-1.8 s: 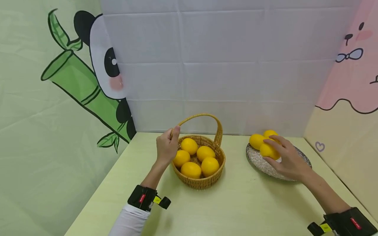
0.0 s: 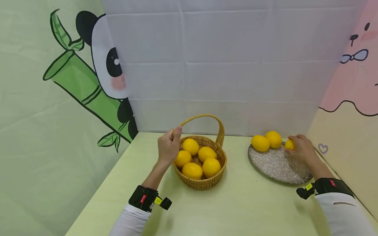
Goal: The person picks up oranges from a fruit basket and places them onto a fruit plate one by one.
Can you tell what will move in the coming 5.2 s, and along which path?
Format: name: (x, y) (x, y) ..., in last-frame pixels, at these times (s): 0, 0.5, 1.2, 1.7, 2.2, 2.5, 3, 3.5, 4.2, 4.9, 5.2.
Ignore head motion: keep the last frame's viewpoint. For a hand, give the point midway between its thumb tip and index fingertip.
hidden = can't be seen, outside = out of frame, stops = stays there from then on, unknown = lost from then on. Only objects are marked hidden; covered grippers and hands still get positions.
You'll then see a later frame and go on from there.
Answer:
right hand: (280, 144) (281, 146) (278, 144) (278, 144) (278, 140) (276, 138) (264, 140) (244, 148) (218, 156) (198, 160) (195, 162)

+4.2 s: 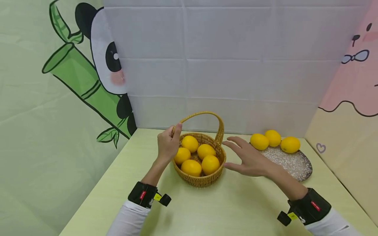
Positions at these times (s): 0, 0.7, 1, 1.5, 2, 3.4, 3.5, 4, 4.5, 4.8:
yellow-orange citrus fruit: (210, 165) (210, 165) (210, 165) (210, 165) (210, 166) (209, 164) (209, 164) (211, 161) (219, 156) (230, 154)
right hand: (218, 154) (198, 158) (195, 159) (196, 163) (196, 165) (196, 164) (196, 163) (199, 159) (207, 154) (218, 151)

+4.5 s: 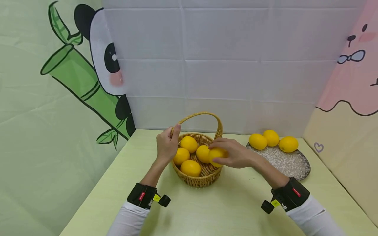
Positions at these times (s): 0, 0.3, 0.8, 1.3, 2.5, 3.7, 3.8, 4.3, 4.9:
yellow-orange citrus fruit: (218, 157) (229, 154) (253, 150) (284, 147) (301, 154) stops
right hand: (206, 155) (217, 152) (241, 148) (273, 142) (292, 146) (297, 144) (297, 144) (294, 140) (278, 135)

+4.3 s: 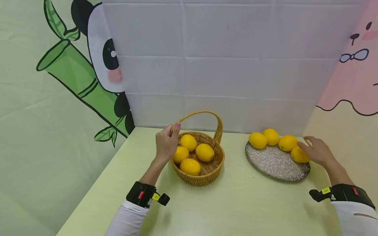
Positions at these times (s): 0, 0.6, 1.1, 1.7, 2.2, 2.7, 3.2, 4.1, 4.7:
right hand: (295, 140) (278, 135) (255, 135) (224, 143) (201, 148) (194, 149) (193, 152) stops

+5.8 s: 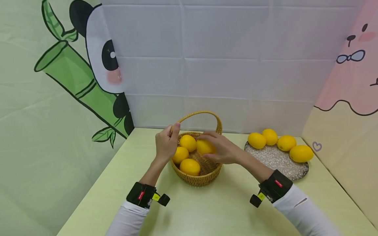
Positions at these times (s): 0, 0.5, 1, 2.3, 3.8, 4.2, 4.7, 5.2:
yellow-orange citrus fruit: (206, 146) (219, 146) (235, 144) (267, 144) (254, 149) stops
right hand: (195, 148) (208, 148) (224, 146) (255, 144) (243, 153) stops

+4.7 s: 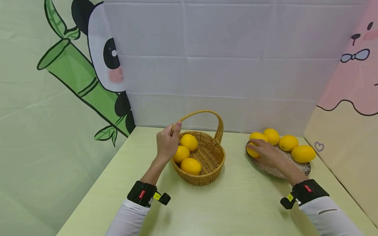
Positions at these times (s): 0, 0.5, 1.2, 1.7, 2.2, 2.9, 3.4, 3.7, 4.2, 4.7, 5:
right hand: (245, 153) (245, 152) (240, 143) (237, 142) (220, 149) (194, 157) (184, 162) (182, 163) (179, 166) stops

